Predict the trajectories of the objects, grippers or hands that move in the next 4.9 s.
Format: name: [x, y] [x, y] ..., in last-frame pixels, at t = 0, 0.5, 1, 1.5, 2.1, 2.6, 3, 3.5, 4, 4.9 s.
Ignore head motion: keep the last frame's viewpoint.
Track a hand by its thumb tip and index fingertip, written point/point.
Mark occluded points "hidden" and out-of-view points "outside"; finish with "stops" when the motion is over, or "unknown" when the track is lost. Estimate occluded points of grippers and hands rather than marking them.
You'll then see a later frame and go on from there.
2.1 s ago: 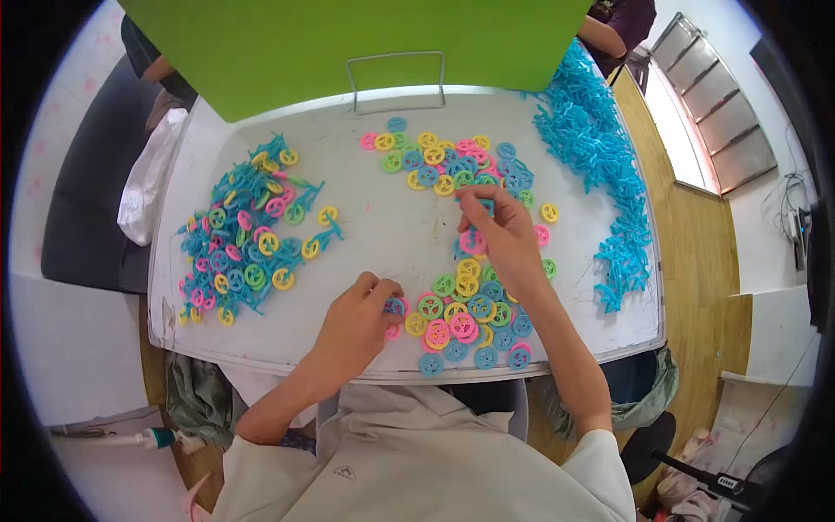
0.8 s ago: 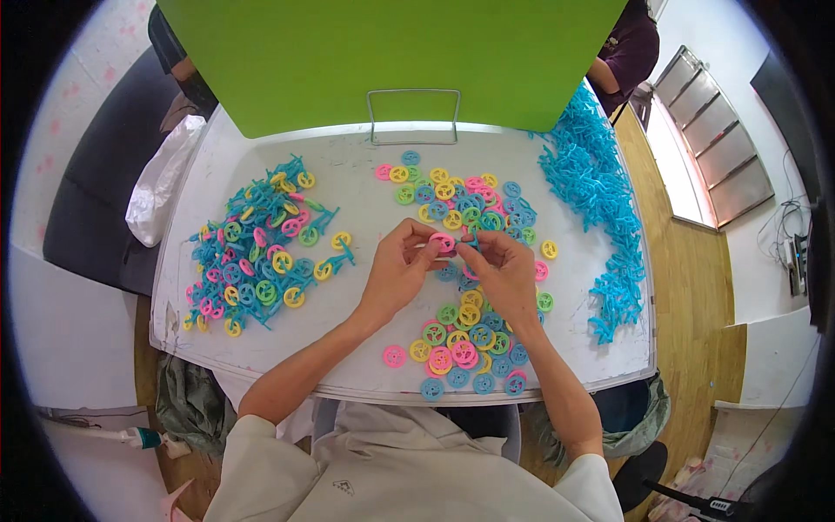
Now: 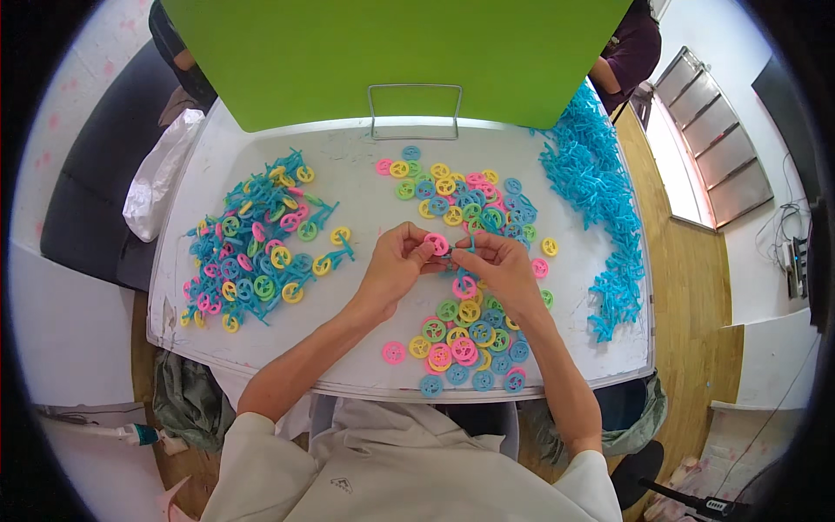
teal plastic frame with pink wheel: [467, 257] [466, 252] [463, 256] [463, 262] [462, 265] [456, 252] [450, 263] [451, 263] [445, 268] [461, 262]
left hand: [435, 242]/[435, 249] [444, 242]/[450, 226] [441, 241]/[435, 245] [442, 241]/[439, 249] [437, 241]/[432, 252] [435, 233]/[441, 231] [430, 239]/[437, 234] [433, 235]/[439, 237] [431, 239]/[436, 238] [433, 233]/[452, 238]

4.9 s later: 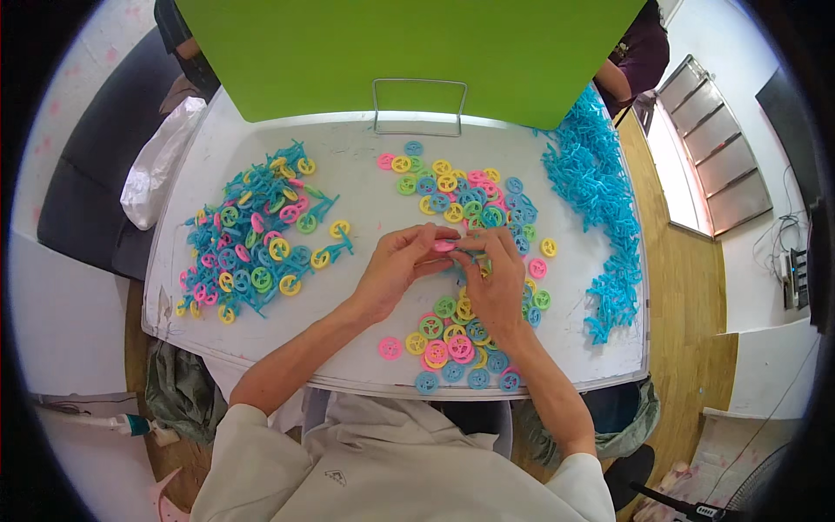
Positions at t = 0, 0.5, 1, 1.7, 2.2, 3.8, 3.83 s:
pink plastic wheel: [444, 245] [437, 261] [430, 257] [448, 248] [448, 247] hidden hidden
teal plastic frame with pink wheel: [461, 260] [451, 257] [456, 264] [456, 264] [458, 261] [326, 210] [326, 210]
left hand: [434, 230]/[453, 235] [433, 253]/[439, 247] [427, 245]/[431, 248] [445, 260]/[449, 240] [443, 247]/[447, 232] [436, 239]/[435, 236] [435, 236]/[436, 233]
right hand: [463, 251]/[467, 240] [459, 262]/[452, 258] [451, 266]/[452, 251] [466, 254]/[463, 247] [469, 249]/[463, 241] [497, 230]/[507, 211] [492, 235]/[501, 217]

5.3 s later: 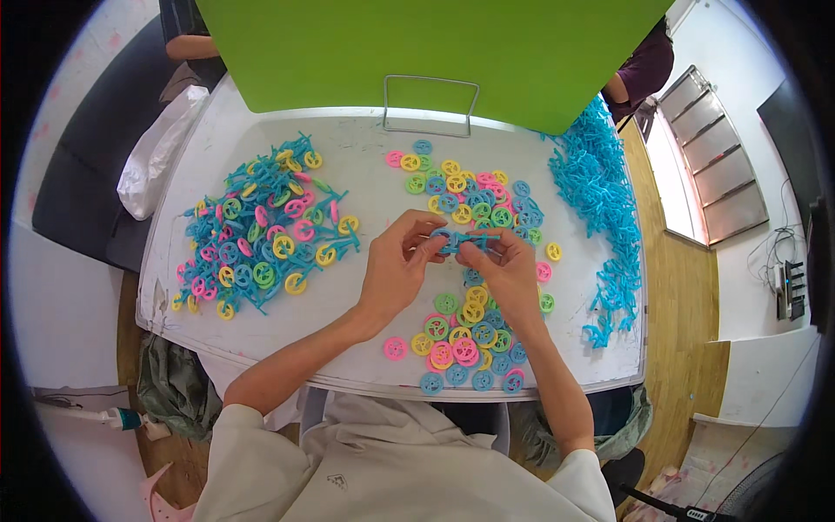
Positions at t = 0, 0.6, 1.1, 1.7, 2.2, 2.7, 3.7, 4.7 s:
blue plastic wheel: [441, 240] [455, 248] [465, 244] [517, 258] hidden hidden hidden hidden
teal plastic frame: [470, 240] [479, 244] [482, 229] [519, 229] [508, 236] [477, 247] [469, 252] hidden
blue plastic wheel: [475, 277] [475, 277] [475, 277] [475, 277] [459, 263] [448, 243] [452, 244] hidden
left hand: [438, 240]/[444, 233] [438, 250]/[456, 233] [448, 252]/[456, 233] [454, 278]/[465, 262] [458, 272]/[460, 251] [453, 242]/[445, 236] [444, 241]/[455, 226] [354, 197]/[363, 197]
right hand: [466, 246]/[466, 237] [471, 242]/[467, 243] [481, 231]/[481, 215] [534, 217]/[506, 197] [490, 233]/[484, 221] [462, 258]/[465, 243] [463, 247]/[467, 244] [585, 240]/[596, 231]

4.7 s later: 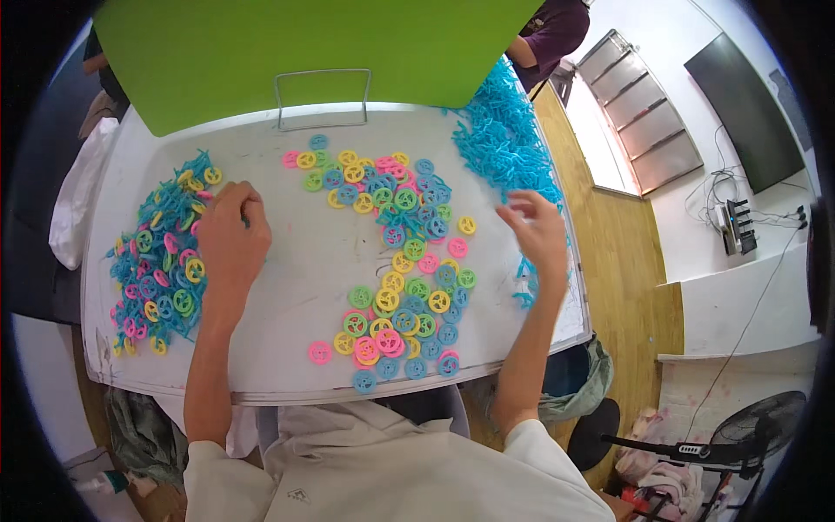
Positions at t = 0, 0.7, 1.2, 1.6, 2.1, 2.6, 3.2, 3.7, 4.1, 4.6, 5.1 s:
green plastic wheel: [360, 296] [360, 296] [362, 292] [361, 246] [361, 246] [350, 242] [349, 246] [348, 246] [350, 247] [357, 241] [356, 242]
teal plastic frame: hidden [547, 197] [442, 227] [396, 255] [393, 239] [392, 240] [386, 245] [384, 247] [387, 247] [389, 241] [381, 245]
left hand: [256, 205]/[265, 203] [370, 288]/[370, 261] [358, 293]/[362, 275] [365, 242]/[366, 242] [368, 251]/[364, 245] [357, 236]/[355, 234] [358, 244]/[352, 241] [355, 247]/[352, 242] [350, 249]/[350, 244] [347, 236]/[359, 223] [350, 239]/[359, 227]
right hand: [503, 208]/[514, 197] [537, 190]/[538, 183] [447, 200]/[442, 197] [397, 244]/[397, 231] [381, 249]/[383, 223] [385, 249]/[380, 224] [382, 252]/[377, 236] [382, 258]/[374, 245] [379, 256]/[372, 246] [382, 250]/[381, 233] [372, 248]/[373, 241]

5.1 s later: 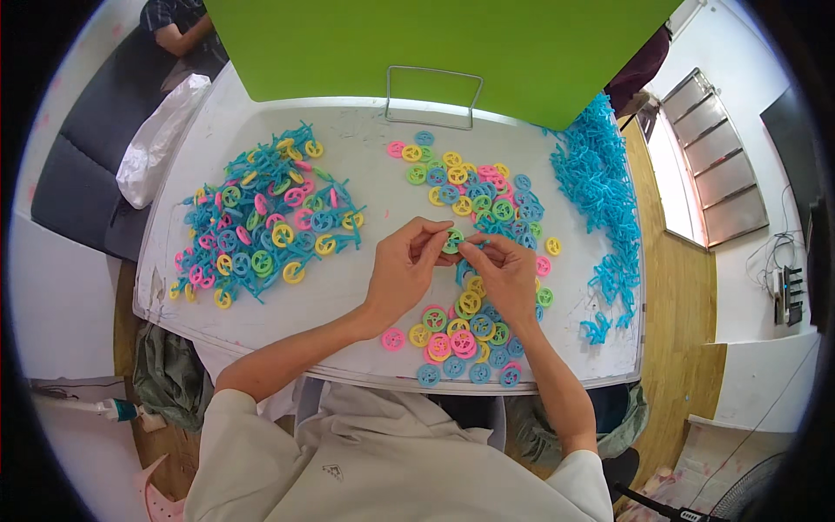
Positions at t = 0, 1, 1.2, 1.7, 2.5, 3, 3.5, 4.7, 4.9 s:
green plastic wheel: [451, 241] [504, 238] [515, 238] hidden hidden [473, 268] hidden hidden hidden
teal plastic frame: [470, 249] [500, 222] [491, 222] [480, 243] [479, 239] [483, 243] [488, 243] hidden hidden
green plastic wheel: [436, 318] [436, 318] [439, 300] [447, 241] [454, 237] [457, 242] [458, 236] [334, 212] [334, 212]
pink plastic wheel: hidden hidden hidden [447, 283] [447, 283] [447, 283] [447, 283] [445, 273] [449, 242]
teal plastic frame: hidden hidden hidden hidden hidden hidden hidden [545, 207] [528, 218]
left hand: [443, 237]/[452, 228] [435, 290]/[435, 273] [435, 304]/[435, 287] [449, 237]/[444, 239] [439, 236]/[455, 221] [442, 239]/[457, 227] [445, 246]/[452, 236] [447, 280]/[446, 264] [452, 252]/[449, 239]
right hand: [461, 250]/[462, 244] [498, 235]/[501, 222] [498, 231]/[501, 219] [478, 250]/[481, 237] [465, 248]/[468, 246] [474, 245]/[464, 249] [476, 247]/[479, 248] [535, 211]/[527, 210] [515, 224]/[508, 222]

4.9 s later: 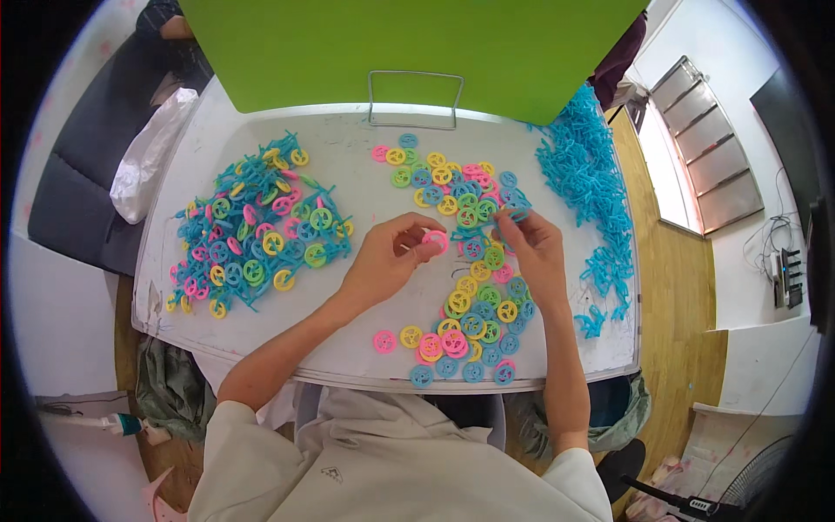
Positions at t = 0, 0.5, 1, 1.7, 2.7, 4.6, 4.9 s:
teal plastic frame: [514, 214] [452, 268] [458, 252] [468, 248] [462, 248] [456, 248] [454, 244]
pink plastic wheel: [384, 341] [384, 341] [384, 341] [384, 341] [384, 341] [424, 242] [427, 238]
left hand: [440, 251]/[436, 239] [444, 256]/[448, 253] [429, 229]/[438, 231] [441, 246]/[443, 245] [431, 241]/[445, 225] [423, 237]/[423, 240] [424, 233]/[419, 234]
right hand: [501, 221]/[494, 219] [454, 270]/[453, 240] [451, 263]/[453, 243] [453, 255]/[454, 243] stops

